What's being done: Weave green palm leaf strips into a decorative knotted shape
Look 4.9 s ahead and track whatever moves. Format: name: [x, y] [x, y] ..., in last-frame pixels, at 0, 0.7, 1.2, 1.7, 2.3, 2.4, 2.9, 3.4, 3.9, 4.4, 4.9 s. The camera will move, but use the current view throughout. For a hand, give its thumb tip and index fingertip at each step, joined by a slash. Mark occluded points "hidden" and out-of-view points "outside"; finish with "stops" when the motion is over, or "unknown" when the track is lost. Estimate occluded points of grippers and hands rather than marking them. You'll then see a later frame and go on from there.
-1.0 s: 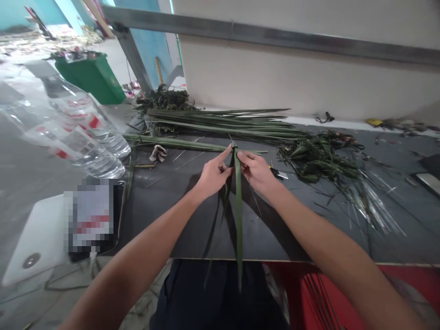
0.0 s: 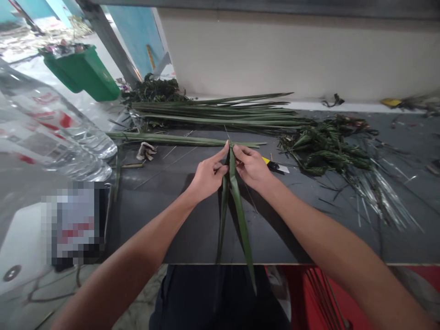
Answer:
partly woven green palm leaf: [232, 163] [228, 163] [225, 162] [224, 164] [219, 165] [218, 166] [217, 165] [220, 161] [222, 159] [222, 160] [227, 156]
left hand: [228, 169]/[228, 144] [231, 164]/[227, 147] [228, 162]/[225, 142] [230, 160]/[226, 160] [226, 159]/[220, 163] [226, 159]/[221, 163] [225, 160]/[221, 165] [219, 163]/[217, 164] [214, 157]/[216, 158] [215, 157]/[219, 156] [206, 149]/[213, 136]
right hand: [233, 146]/[233, 151] [230, 148]/[232, 150] [229, 151]/[230, 150] [227, 151]/[229, 150] [223, 156]/[223, 157] [223, 157]/[221, 157] [224, 160]/[217, 160] [223, 161]/[218, 159] [223, 160]/[220, 157] [217, 163]/[219, 158] [225, 154]/[228, 153]

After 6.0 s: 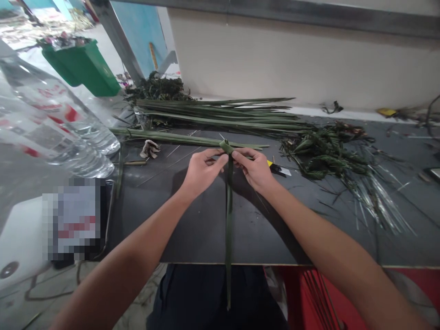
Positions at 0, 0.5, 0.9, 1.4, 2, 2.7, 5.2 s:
left hand: [229, 157]/[229, 156] [223, 157]/[224, 156] [218, 150]/[217, 147] [208, 146]/[213, 141] [211, 153]/[214, 154] [208, 155]/[209, 154] [122, 172]/[127, 158]
right hand: [231, 154]/[232, 153] [228, 155]/[230, 157] [228, 157]/[231, 155] [232, 155]/[232, 153] [231, 158]/[229, 156] [228, 162]/[226, 159] [232, 158]/[233, 157]

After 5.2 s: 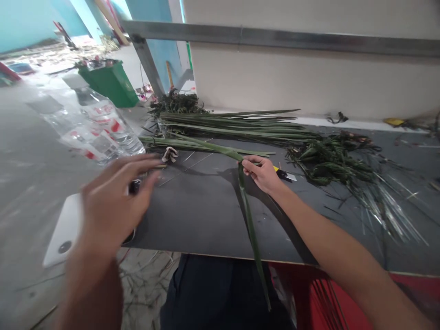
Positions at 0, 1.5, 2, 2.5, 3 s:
left hand: [162, 170]/[166, 159] [233, 159]/[234, 164] [234, 153]/[225, 143] [245, 169]/[238, 155] [246, 172]/[236, 147]
right hand: [242, 163]/[243, 162] [241, 159]/[241, 160] [241, 161]/[241, 162] [246, 154]/[247, 159] [246, 155]/[248, 161]

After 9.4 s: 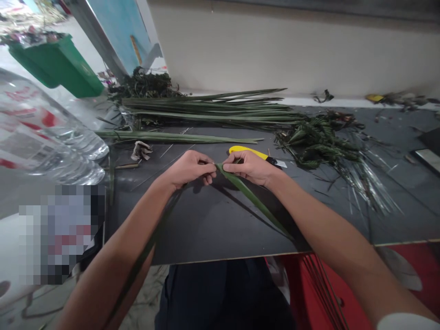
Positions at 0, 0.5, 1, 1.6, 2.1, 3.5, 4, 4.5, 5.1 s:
partly woven green palm leaf: [223, 171] [230, 152] [229, 149] [220, 153] [220, 153] [225, 154] stops
left hand: [218, 169]/[215, 175] [212, 142]/[213, 151] [224, 161]/[210, 164] [218, 152]/[210, 147] [216, 149]/[209, 145] [221, 159]/[221, 145] [225, 162]/[224, 145] [222, 159]/[222, 144] [221, 160]/[223, 147]
right hand: [220, 169]/[228, 166] [231, 149]/[238, 147] [231, 146]/[238, 145] [225, 153]/[233, 151] [223, 153]/[233, 153] [226, 150]/[235, 148] stops

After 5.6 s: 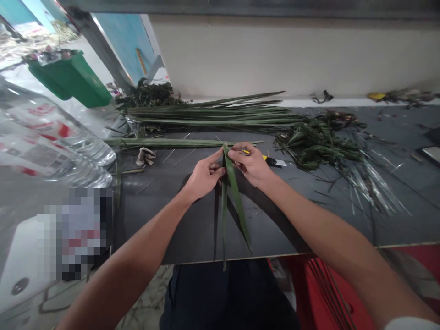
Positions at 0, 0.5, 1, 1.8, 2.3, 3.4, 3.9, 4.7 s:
left hand: [226, 170]/[227, 147] [226, 173]/[227, 146] [225, 168]/[228, 146] [221, 153]/[220, 150] [220, 151]/[219, 151] [221, 167]/[227, 147] [218, 166]/[226, 148] [226, 162]/[223, 147]
right hand: [228, 153]/[235, 150] [228, 152]/[235, 150] [230, 150]/[230, 146] [222, 158]/[224, 144] [219, 160]/[217, 153] [222, 153]/[225, 160] [225, 150]/[227, 157] [225, 150]/[228, 157]

